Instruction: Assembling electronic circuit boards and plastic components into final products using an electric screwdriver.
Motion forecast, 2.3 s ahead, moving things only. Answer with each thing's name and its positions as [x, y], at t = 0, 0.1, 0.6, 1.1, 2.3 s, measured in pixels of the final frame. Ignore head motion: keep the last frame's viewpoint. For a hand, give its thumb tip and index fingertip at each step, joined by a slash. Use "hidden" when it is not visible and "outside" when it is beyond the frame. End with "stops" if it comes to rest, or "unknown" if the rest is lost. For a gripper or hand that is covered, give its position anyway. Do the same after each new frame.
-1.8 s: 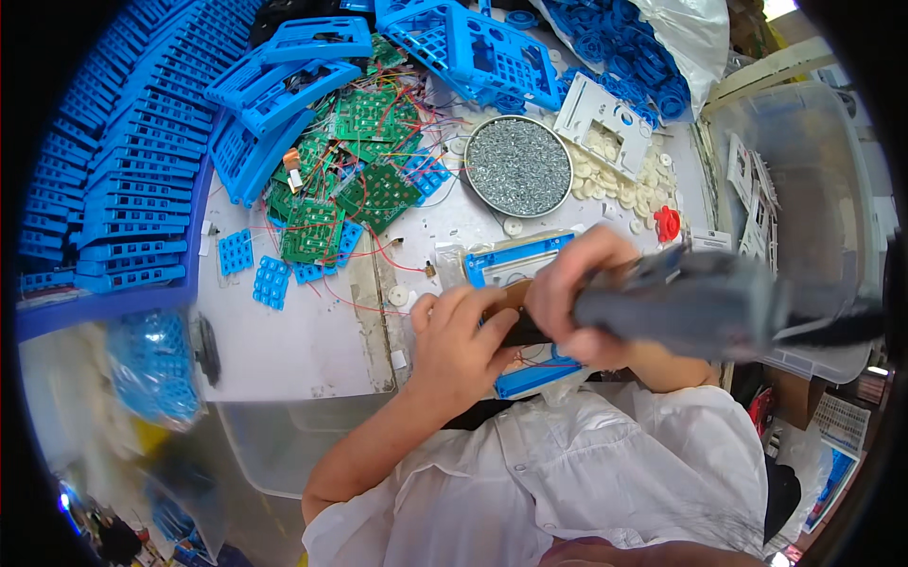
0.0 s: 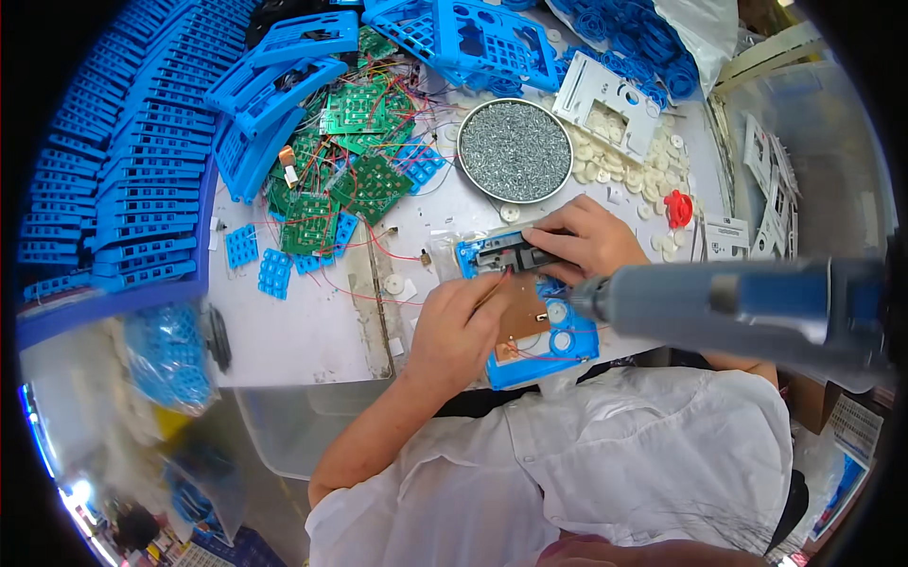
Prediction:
grey electric screwdriver: [738, 309] [738, 309] [788, 151] [742, 166] [682, 214]
left hand: [491, 315]/[506, 290] [488, 313]/[502, 286] [505, 167]/[501, 161] [536, 198]/[525, 197] [525, 274]/[533, 255]
right hand: [553, 268]/[528, 237] [556, 273]/[533, 232] [788, 166]/[778, 108] [670, 185]/[661, 134] [569, 220]/[589, 200]

